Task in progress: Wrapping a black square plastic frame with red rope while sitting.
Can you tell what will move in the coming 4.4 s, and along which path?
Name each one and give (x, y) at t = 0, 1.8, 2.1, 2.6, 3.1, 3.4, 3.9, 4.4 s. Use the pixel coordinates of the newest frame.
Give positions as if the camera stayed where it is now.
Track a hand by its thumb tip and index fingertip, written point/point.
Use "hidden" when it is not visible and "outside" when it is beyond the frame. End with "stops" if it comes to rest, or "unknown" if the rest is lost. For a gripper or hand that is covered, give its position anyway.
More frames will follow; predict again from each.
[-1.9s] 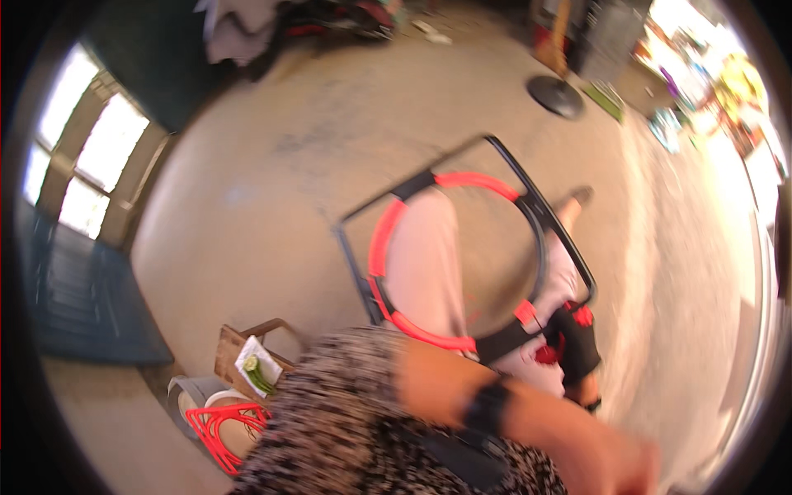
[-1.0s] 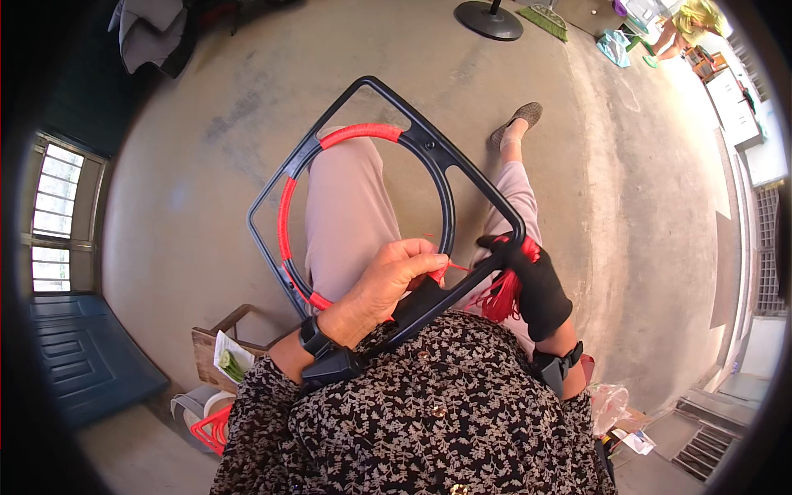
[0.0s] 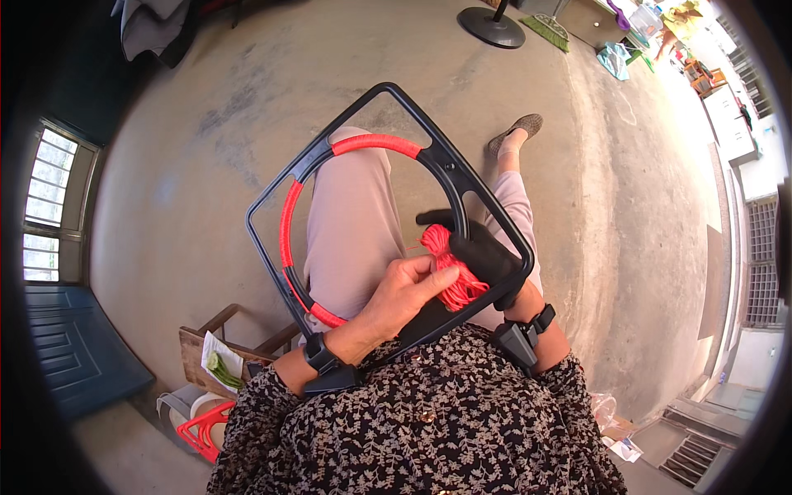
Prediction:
bundle of red rope: (452, 269) (456, 278) (456, 234) (538, 330) (496, 288) (453, 281) (511, 236) (593, 323)
left hand: (452, 271)/(461, 274) (448, 280)/(450, 292) (437, 273)/(453, 289) (453, 280)/(454, 297) (452, 283)/(449, 291) (454, 293)/(456, 298) (447, 291)/(464, 302) (445, 278)/(455, 295)
right hand: (448, 251)/(437, 221) (457, 274)/(437, 260) (499, 213)/(478, 208) (555, 302)/(528, 294) (513, 277)/(499, 264) (457, 264)/(448, 247) (551, 232)/(527, 220) (619, 306)/(603, 296)

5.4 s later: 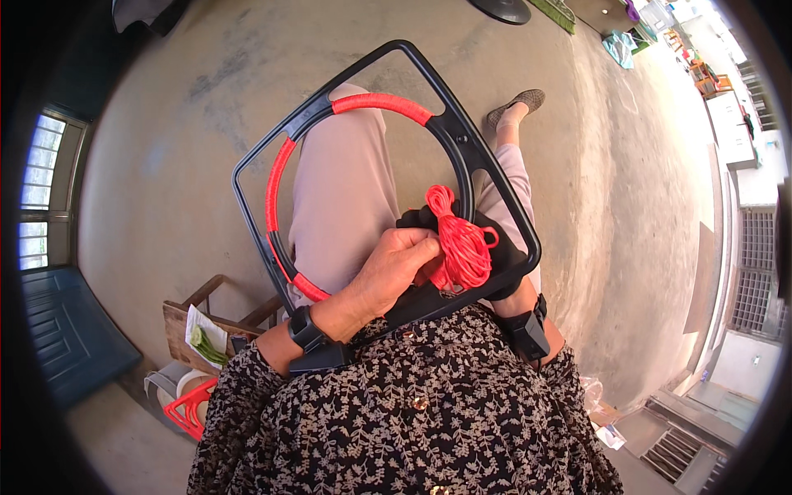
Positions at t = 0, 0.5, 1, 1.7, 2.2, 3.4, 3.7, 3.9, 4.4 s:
bundle of red rope: (459, 244) (588, 283) (578, 282) (546, 279) (453, 241) (532, 269) (458, 235) (458, 239) (465, 244)
left hand: (441, 240)/(449, 258) (441, 259)/(454, 265) (447, 257)/(454, 269) (450, 253)/(445, 263) (452, 250)/(452, 263) (449, 252)/(449, 261) (454, 256)/(454, 265) (450, 244)/(460, 257) (451, 240)/(470, 261)
right hand: (477, 238)/(452, 214) (603, 254)/(590, 248) (597, 256)/(581, 254) (562, 257)/(548, 260) (465, 240)/(454, 211) (548, 256)/(530, 250) (474, 222)/(464, 208) (467, 216)/(448, 214) (496, 175)/(479, 175)

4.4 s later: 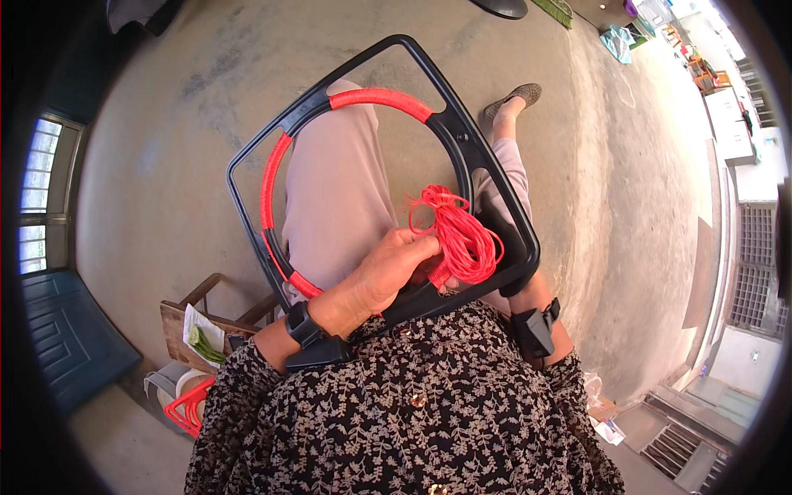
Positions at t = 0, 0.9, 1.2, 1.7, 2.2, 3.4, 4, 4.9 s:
bundle of red rope: (462, 236) (541, 314) (502, 288) (487, 278) (487, 277) (587, 253) (452, 241) (559, 275)
left hand: (447, 233)/(466, 254) (455, 243)/(451, 263) (451, 240)/(452, 255) (450, 239)/(453, 251) (449, 238)/(449, 251) (448, 259)/(444, 269) (445, 259)/(448, 265) (432, 232)/(454, 262)
right hand: (493, 167)/(475, 167) (526, 308)/(517, 288) (483, 308)/(486, 255) (468, 297)/(471, 250) (463, 294)/(470, 247) (614, 246)/(600, 234) (452, 225)/(446, 190) (579, 225)/(560, 226)

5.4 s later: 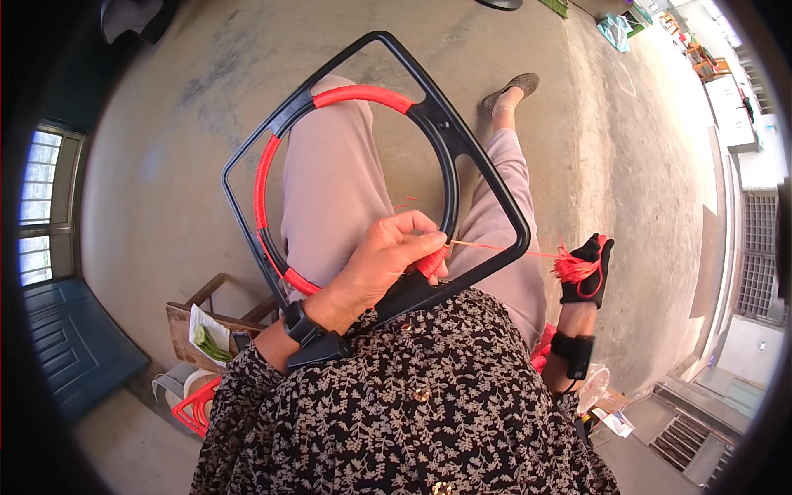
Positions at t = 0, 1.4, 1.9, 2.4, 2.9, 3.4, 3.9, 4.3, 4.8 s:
bundle of red rope: (580, 266) (573, 259) (599, 286) (459, 233) (480, 176) (581, 288) (463, 233) (442, 236) (568, 276)
left hand: (441, 234)/(439, 244) (413, 225)/(441, 254) (432, 237)/(433, 248) (440, 249)/(437, 257) (425, 234)/(445, 253) (433, 233)/(441, 251) (441, 250)/(436, 257) (421, 222)/(444, 235) (426, 235)/(446, 253)
right hand: (599, 242)/(583, 233) (594, 226)/(578, 224) (615, 265)/(602, 260) (465, 219)/(455, 196) (518, 170)/(490, 155) (597, 261)/(579, 260) (470, 231)/(465, 194) (477, 186)/(457, 171) (599, 232)/(586, 237)

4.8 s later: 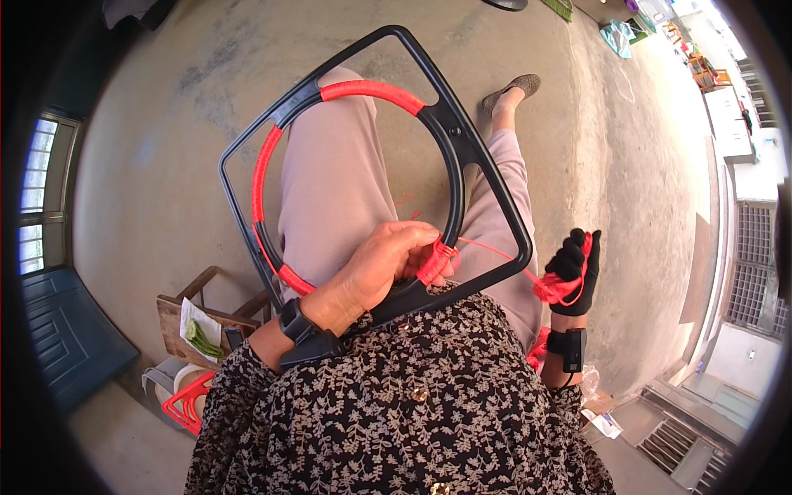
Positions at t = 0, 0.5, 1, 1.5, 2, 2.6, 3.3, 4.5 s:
bundle of red rope: (566, 278) (549, 262) (446, 241) (482, 185) (569, 272) (559, 255) (460, 243) (583, 271)
left hand: (430, 232)/(449, 251) (444, 235)/(444, 247) (446, 233)/(451, 238) (426, 219)/(451, 242) (443, 235)/(447, 245) (442, 233)/(441, 244) (452, 256)/(444, 249) (426, 215)/(454, 247)
right hand: (598, 236)/(585, 241) (576, 243)/(556, 230) (466, 228)/(447, 209) (518, 181)/(501, 172) (592, 252)/(572, 244) (573, 239)/(558, 233) (471, 266)/(460, 241) (601, 244)/(581, 235)

